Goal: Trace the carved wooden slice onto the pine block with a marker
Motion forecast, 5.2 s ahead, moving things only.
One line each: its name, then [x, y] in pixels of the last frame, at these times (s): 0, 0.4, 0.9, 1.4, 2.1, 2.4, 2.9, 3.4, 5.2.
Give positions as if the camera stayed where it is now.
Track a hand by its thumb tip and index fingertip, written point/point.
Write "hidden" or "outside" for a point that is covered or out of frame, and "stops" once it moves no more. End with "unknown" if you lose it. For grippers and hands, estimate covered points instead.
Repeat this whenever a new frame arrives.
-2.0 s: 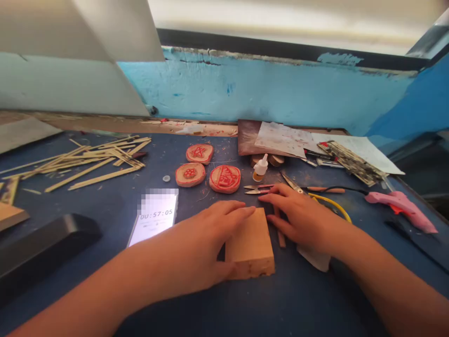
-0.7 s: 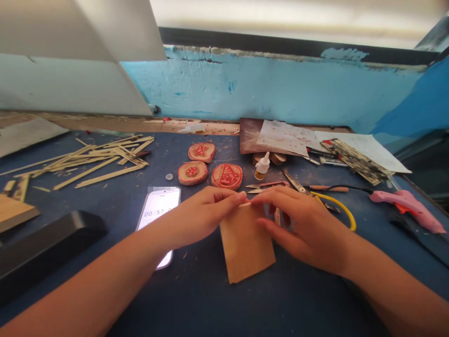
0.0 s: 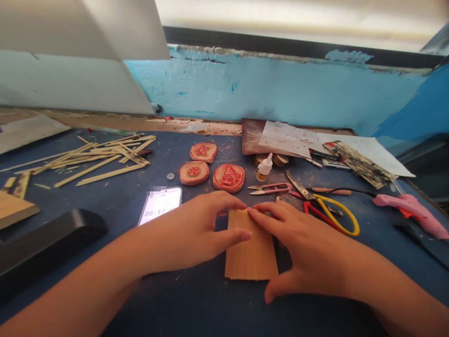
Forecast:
square pine block: [251, 245] [252, 219] [251, 234] [242, 244] [253, 222] [247, 234] [244, 239] [250, 234] [255, 233]
left hand: [257, 234]/[251, 213] [242, 192]/[240, 206] [242, 205]/[252, 203] [240, 207]/[231, 224] [252, 201]/[249, 195] [265, 276]/[255, 201] [225, 264]/[241, 217] [231, 262]/[240, 214] [223, 257]/[239, 218]
right hand: [265, 302]/[245, 213] [263, 228]/[252, 215] [268, 237]/[256, 234] [260, 266]/[242, 224] [276, 205]/[269, 203] [270, 246]/[281, 252] [251, 239]/[240, 223] [301, 193]/[290, 191] [339, 161]/[344, 154]

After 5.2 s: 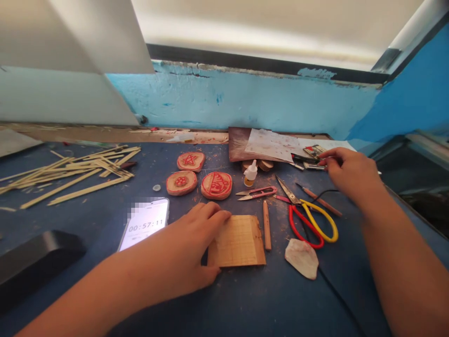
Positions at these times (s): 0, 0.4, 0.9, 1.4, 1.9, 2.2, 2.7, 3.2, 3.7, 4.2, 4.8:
black marker with red end: [315, 167] [306, 176] [267, 219] [252, 205] [259, 194] [266, 192] [268, 197] [284, 200] [285, 185] [271, 180] [266, 184]
red marker cap: hidden hidden [255, 226] hidden hidden hidden hidden hidden [187, 212] stops
large wooden slice with red carving: [217, 185] [217, 185] [217, 185] [217, 185] [217, 185] [217, 185] [217, 185] [219, 184] [233, 228] [235, 235] [233, 235]
left hand: [212, 266]/[228, 225] [215, 263]/[228, 219] [257, 242]/[249, 197] [248, 224]/[258, 227] [250, 231]/[235, 234] [220, 204]/[205, 209] [226, 199]/[215, 183] [228, 194]/[214, 177] [241, 243]/[227, 205] [225, 262]/[231, 206] [223, 256]/[227, 207]

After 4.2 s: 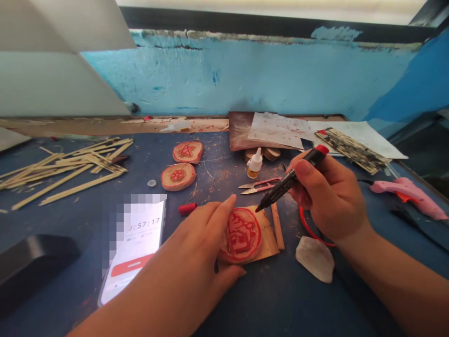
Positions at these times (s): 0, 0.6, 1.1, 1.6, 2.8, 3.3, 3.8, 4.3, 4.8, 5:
black marker with red end: [291, 179] [289, 180] [286, 181] [278, 176] [261, 180] [261, 180] [269, 177] [276, 178] [280, 173] [280, 173]
left hand: [229, 264]/[234, 202] [226, 259]/[230, 203] [228, 253]/[235, 208] [240, 265]/[235, 202] unknown
right hand: [293, 159]/[293, 179] [288, 162]/[290, 178] [286, 164]/[287, 180] [276, 167]/[277, 175] [261, 184]/[257, 178] [263, 185]/[255, 174] [268, 183]/[263, 172] [270, 180]/[270, 174] [275, 175]/[275, 170] [277, 174]/[277, 170]

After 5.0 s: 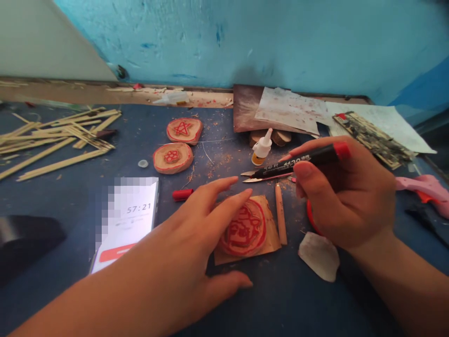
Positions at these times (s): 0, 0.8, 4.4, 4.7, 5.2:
black marker with red end: [299, 163] [303, 159] [271, 166] [218, 141] [209, 150]
left hand: [244, 262]/[247, 193] [238, 255]/[244, 186] [254, 254]/[226, 294] [108, 126]/[126, 187] [264, 274]/[270, 238]
right hand: [295, 164]/[294, 159] [296, 162]/[296, 155] [267, 174]/[260, 154] [209, 132]/[221, 143] [202, 141]/[209, 146]

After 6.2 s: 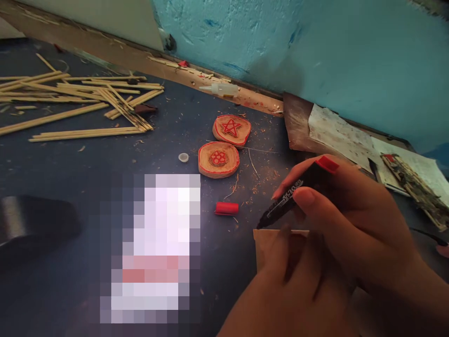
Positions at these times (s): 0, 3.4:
left hand: [333, 290]/[337, 266] [335, 303]/[334, 267]

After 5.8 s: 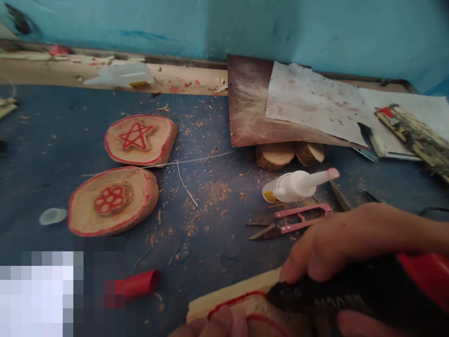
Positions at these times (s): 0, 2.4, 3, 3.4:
square pine block: [246, 314] [255, 328] [255, 320] outside

